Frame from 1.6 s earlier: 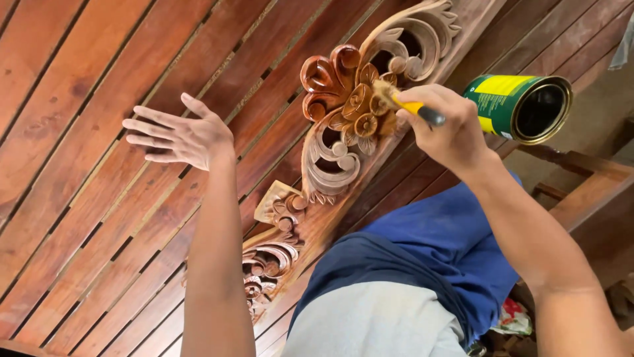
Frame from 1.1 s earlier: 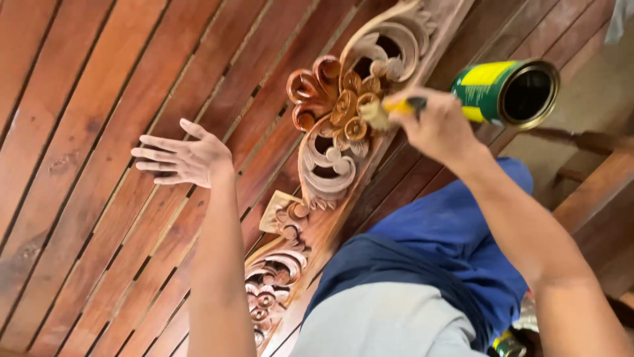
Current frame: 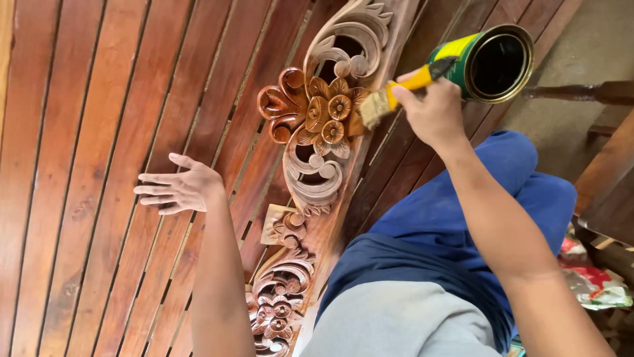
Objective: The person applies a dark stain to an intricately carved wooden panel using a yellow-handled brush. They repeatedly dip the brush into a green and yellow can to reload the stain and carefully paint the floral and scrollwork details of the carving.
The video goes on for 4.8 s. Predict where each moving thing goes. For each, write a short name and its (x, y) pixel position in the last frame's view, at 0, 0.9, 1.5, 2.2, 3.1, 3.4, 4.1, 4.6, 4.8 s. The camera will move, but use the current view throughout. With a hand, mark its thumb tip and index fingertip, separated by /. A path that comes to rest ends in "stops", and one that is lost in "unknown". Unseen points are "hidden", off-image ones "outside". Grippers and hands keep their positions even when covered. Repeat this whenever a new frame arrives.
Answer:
yellow-handled paintbrush: (402, 91) (395, 149) (387, 165) (363, 192) (396, 169) (392, 184) (403, 175) (501, 94) (550, 53)
left hand: (173, 158)/(143, 179) (173, 159)/(144, 178) (173, 157)/(143, 179) (174, 157)/(142, 178) (175, 160)/(146, 181) (174, 159)/(145, 180) (175, 160)/(145, 182) (339, 180)/(330, 156) (460, 168)/(450, 123)
right hand: (396, 97)/(398, 90) (387, 144)/(389, 136) (386, 157)/(396, 153) (366, 191)/(360, 189) (386, 177)/(395, 172) (383, 185)/(395, 178) (392, 185)/(403, 185) unknown

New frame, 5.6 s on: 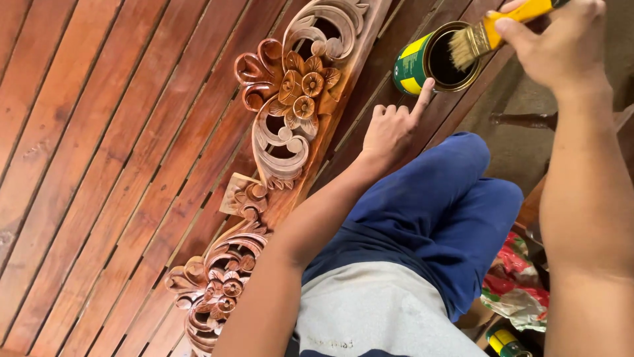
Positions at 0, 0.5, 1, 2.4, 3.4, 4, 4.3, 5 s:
yellow-handled paintbrush: (505, 25) (546, 39) (523, 95) (294, 123) (313, 101) (276, 99) (274, 97) (311, 118)
left hand: (401, 120)/(429, 85) (407, 123)/(429, 85) (290, 132)/(286, 110) (123, 134)/(82, 149) stops
right hand: (500, 22)/(503, 16) (547, 28)/(547, 29) (539, 105)/(532, 89) (295, 125)/(286, 119) (304, 112)/(304, 104) (274, 100)/(268, 94) (274, 100)/(265, 97) (303, 125)/(303, 114)

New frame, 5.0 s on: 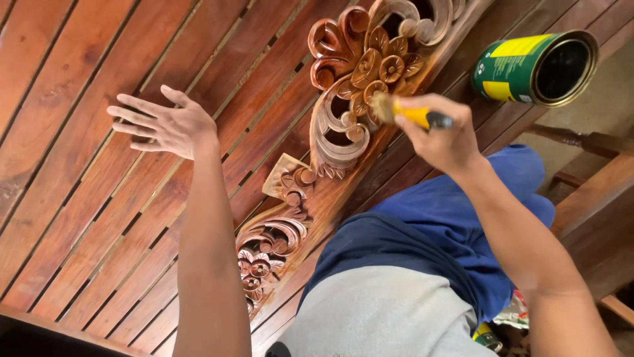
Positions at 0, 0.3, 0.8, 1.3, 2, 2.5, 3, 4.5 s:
yellow-handled paintbrush: (410, 113) (399, 138) (377, 152) (377, 166) (445, 121) (412, 108) (412, 142) (402, 179)
right hand: (398, 118)/(401, 106) (394, 143)/(390, 128) (383, 159)/(370, 149) (382, 170)/(371, 160) (431, 124)/(429, 118) (409, 107)/(405, 99) (408, 135)/(410, 124) (399, 171)/(406, 170)

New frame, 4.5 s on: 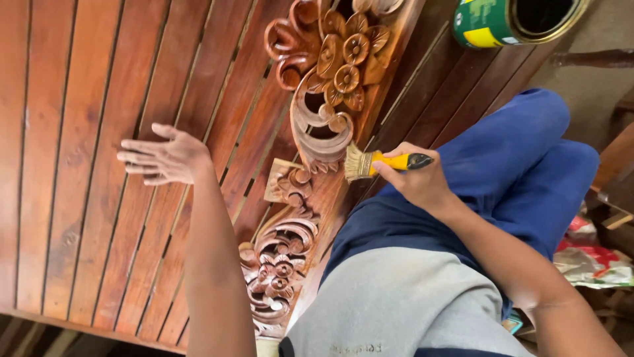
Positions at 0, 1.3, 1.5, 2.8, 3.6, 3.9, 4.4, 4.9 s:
yellow-handled paintbrush: (387, 163) outside outside (492, 74) (308, 104) (321, 82) (300, 134) (308, 175)
right hand: (381, 154)/(389, 152) outside outside (503, 69)/(510, 55) (296, 114)/(299, 104) (302, 92)/(312, 80) (297, 156)/(297, 140) (301, 192)/(297, 178)

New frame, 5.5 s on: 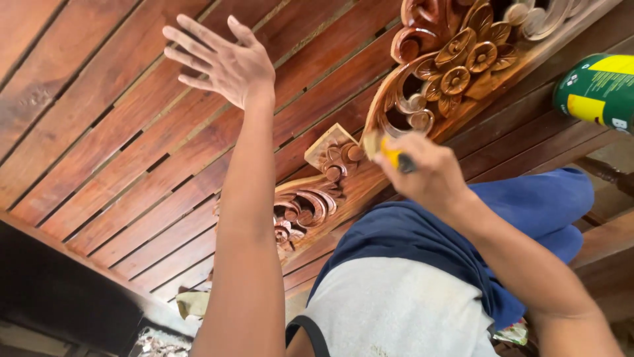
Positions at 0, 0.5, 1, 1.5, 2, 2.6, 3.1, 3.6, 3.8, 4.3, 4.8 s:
yellow-handled paintbrush: (389, 155) (411, 159) (424, 142) (420, 173) outside outside outside (577, 145) (497, 129) (483, 100) (463, 99)
right hand: (380, 155)/(393, 146) (407, 160)/(413, 149) (410, 143)/(418, 137) (412, 174)/(414, 163) outside outside outside (586, 148)/(597, 136) (480, 134)/(488, 121) (464, 105)/(472, 95) (450, 107)/(450, 96)

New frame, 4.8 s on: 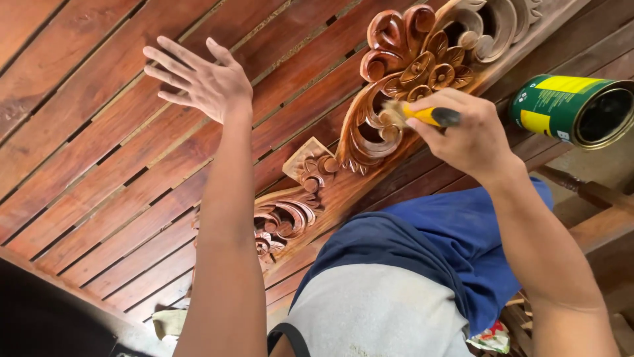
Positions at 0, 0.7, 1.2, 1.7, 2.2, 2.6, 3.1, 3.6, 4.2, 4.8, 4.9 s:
yellow-handled paintbrush: (419, 115) (405, 86) (406, 126) (461, 79) (470, 64) (442, 116) (403, 158) (408, 162) (383, 172) (375, 150) (395, 151)
right hand: (409, 122)/(408, 113) (397, 94)/(404, 86) (407, 115)/(417, 111) (455, 68)/(468, 73) (463, 57)/(479, 61) (430, 117)/(440, 107) (400, 159)/(397, 155) (413, 171)/(406, 165) (377, 180)/(381, 172) (369, 161)/(374, 152) (380, 162)/(387, 151)

